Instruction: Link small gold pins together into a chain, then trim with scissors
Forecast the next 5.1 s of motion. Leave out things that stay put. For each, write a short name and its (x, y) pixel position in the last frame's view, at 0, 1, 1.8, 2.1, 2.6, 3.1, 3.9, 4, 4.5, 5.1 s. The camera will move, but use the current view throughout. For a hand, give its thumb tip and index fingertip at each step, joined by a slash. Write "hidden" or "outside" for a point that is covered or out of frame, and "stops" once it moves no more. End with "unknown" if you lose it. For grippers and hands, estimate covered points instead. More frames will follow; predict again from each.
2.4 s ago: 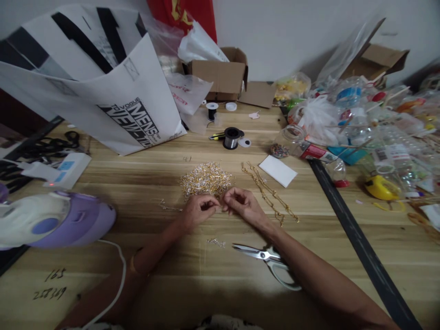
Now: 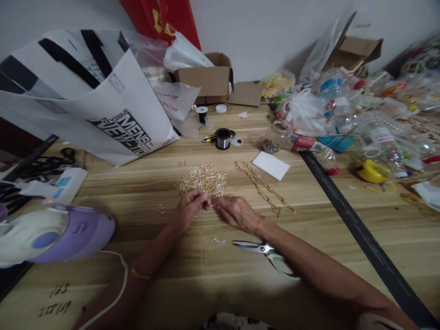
left hand: (210, 195)/(209, 205) (210, 195)/(209, 203) (215, 200)/(215, 198) (218, 208)/(218, 201) (218, 210)/(219, 208) (218, 211)/(215, 207) (218, 208)/(217, 206) (218, 209)/(217, 206) (218, 210)/(215, 206) (216, 207)/(216, 210)

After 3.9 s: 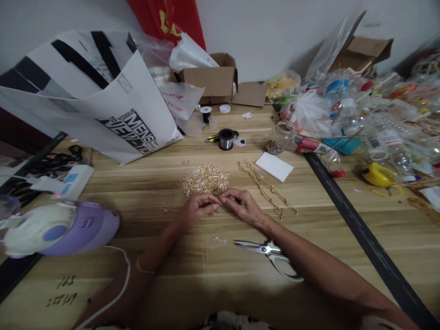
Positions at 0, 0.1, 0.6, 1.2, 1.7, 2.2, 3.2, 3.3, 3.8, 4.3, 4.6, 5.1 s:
white-handled scissors: (268, 250) (268, 250) (268, 250) (268, 250) (268, 250) (268, 250) (268, 250) (268, 250) (268, 250) (267, 254) (261, 241) (236, 212)
right hand: (222, 200)/(222, 205) (223, 200)/(222, 205) (221, 201)/(222, 206) (222, 202)/(223, 207) (223, 199)/(224, 204) (224, 198)/(225, 204) (230, 188)/(226, 183) (233, 186)/(228, 180) (274, 234)/(265, 227) (286, 265)/(262, 243) (273, 259)/(254, 229) (236, 240)/(232, 203)

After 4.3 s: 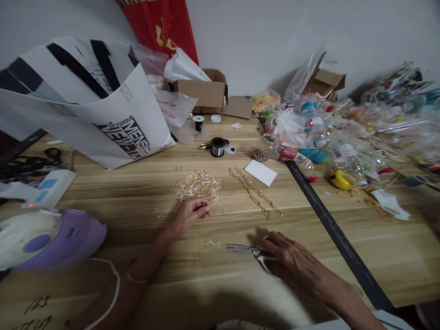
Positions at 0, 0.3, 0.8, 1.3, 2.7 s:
white-handled scissors: (257, 253) (253, 240) (229, 215) (223, 215) (223, 217)
right hand: (274, 262)/(253, 242) (264, 254)/(247, 229) (230, 241)/(226, 206) (223, 236)/(220, 208) (226, 232)/(220, 211)

